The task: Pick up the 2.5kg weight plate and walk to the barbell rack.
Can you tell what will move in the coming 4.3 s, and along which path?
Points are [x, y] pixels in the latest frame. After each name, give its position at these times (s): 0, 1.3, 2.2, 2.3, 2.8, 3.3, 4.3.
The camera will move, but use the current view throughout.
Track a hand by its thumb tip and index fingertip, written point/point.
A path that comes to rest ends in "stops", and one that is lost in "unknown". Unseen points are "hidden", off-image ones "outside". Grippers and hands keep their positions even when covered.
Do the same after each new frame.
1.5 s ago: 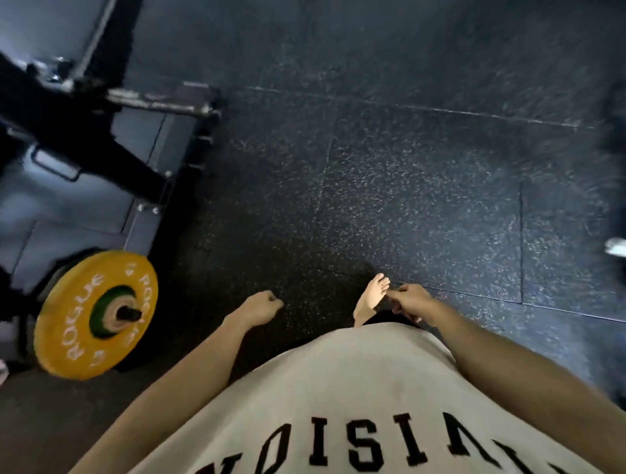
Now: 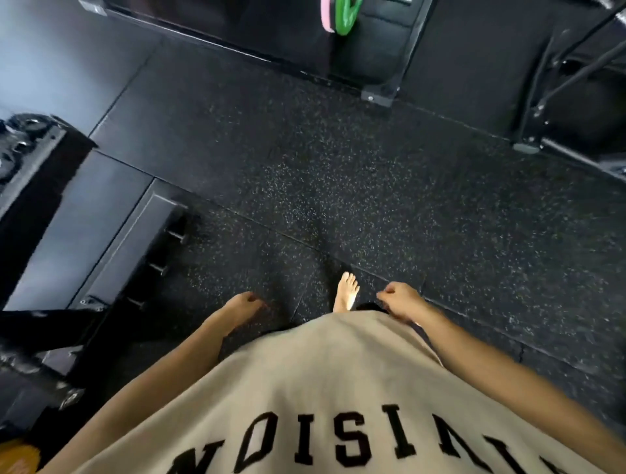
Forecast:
black 2.5kg Hammer Strength weight plate: hidden [41, 157] [41, 157] [41, 157] [41, 157] [41, 157] outside
left hand: [259, 299]/[259, 302] [103, 67]/[109, 79] outside outside outside [45, 167]/[50, 173] outside
right hand: [375, 291]/[380, 298] [153, 8]/[158, 8] outside outside outside [26, 138]/[31, 136] outside

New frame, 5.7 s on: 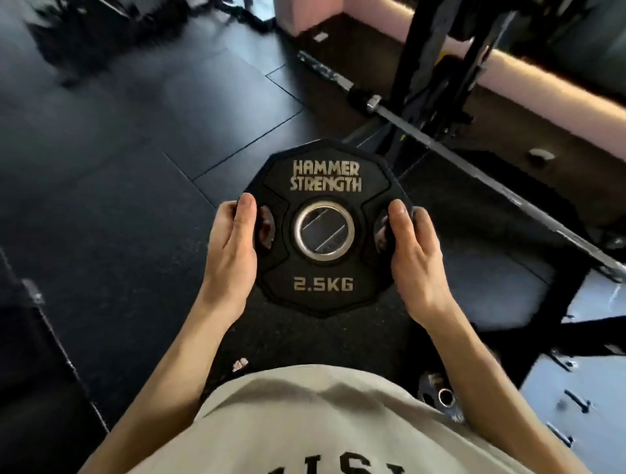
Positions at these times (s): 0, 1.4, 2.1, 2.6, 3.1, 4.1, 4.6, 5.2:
black 2.5kg Hammer Strength weight plate: [324, 230] outside outside outside outside outside outside outside
left hand: [247, 192]/[261, 218] outside outside outside outside outside outside outside
right hand: [393, 201]/[391, 229] outside outside outside outside outside outside outside

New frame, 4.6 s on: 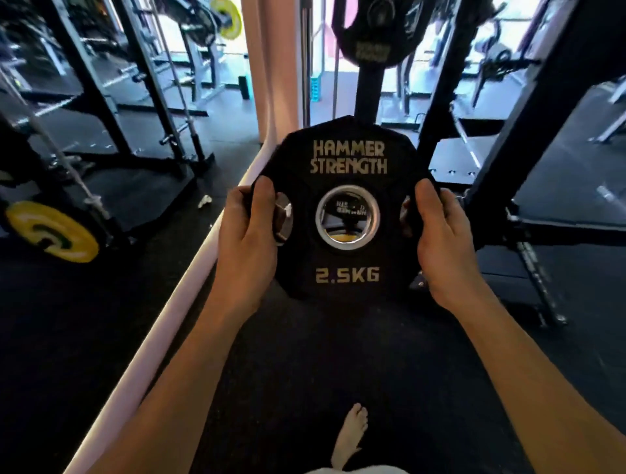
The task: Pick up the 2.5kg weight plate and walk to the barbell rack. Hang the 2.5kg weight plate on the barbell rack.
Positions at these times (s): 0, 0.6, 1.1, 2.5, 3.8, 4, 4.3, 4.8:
black 2.5kg Hammer Strength weight plate: [347, 215] outside outside outside outside outside outside hidden
left hand: [261, 181]/[276, 204] outside outside outside outside outside outside/[367, 1] [368, 170]/[371, 172]
right hand: [418, 177]/[401, 201] outside outside outside outside outside outside/[436, 5] [418, 170]/[411, 178]

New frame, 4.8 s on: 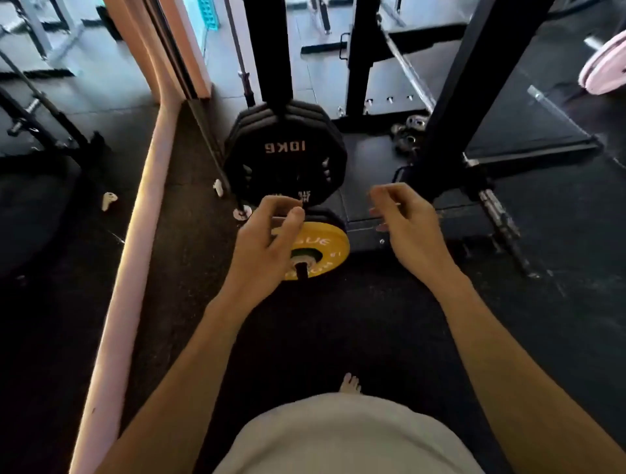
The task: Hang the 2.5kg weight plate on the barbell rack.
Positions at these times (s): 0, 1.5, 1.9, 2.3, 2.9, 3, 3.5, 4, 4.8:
left hand: [296, 209]/[303, 208] [578, 451]/[558, 442] outside outside outside outside outside [574, 95]/[570, 101] [488, 71]/[486, 77]
right hand: [376, 190]/[366, 199] outside outside outside outside outside outside [618, 75]/[618, 79] [516, 68]/[514, 74]

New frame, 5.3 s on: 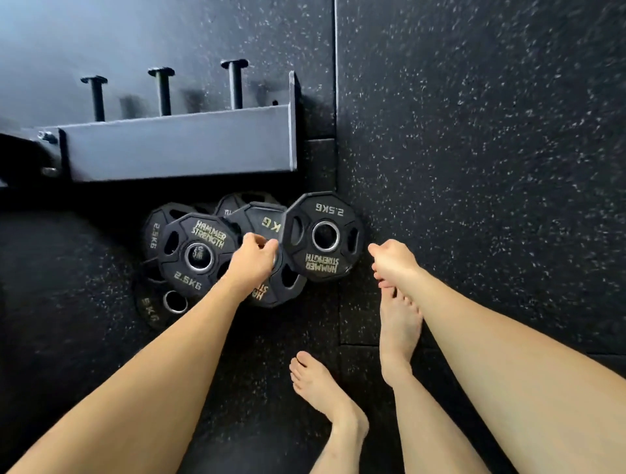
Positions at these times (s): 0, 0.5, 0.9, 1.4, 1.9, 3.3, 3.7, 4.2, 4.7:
black 2.5kg Hammer Strength weight plate: [325, 236] [326, 245] [324, 302] hidden hidden hidden hidden hidden hidden
left hand: [276, 236]/[269, 241] [293, 240]/[288, 235] [265, 306]/[260, 295] unknown
right hand: [371, 245]/[372, 260] [350, 250]/[355, 256] [389, 287]/[390, 282] unknown

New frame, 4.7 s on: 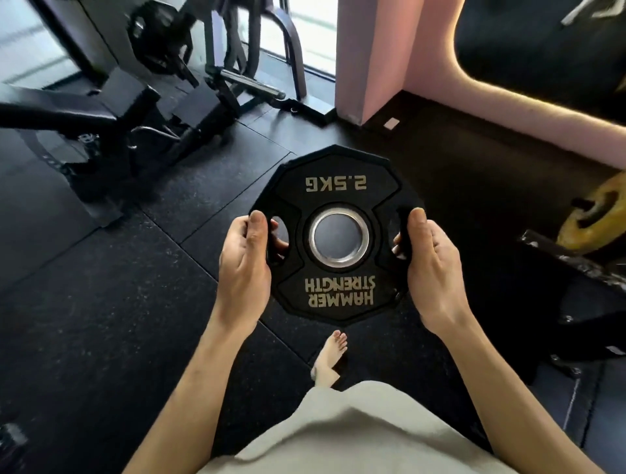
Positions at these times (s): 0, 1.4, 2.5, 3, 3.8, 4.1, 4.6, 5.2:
black 2.5kg Hammer Strength weight plate: [338, 237] outside outside outside outside hidden hidden hidden
left hand: [258, 213]/[279, 229] outside outside outside outside unknown
right hand: [416, 209]/[395, 245] outside outside outside unknown

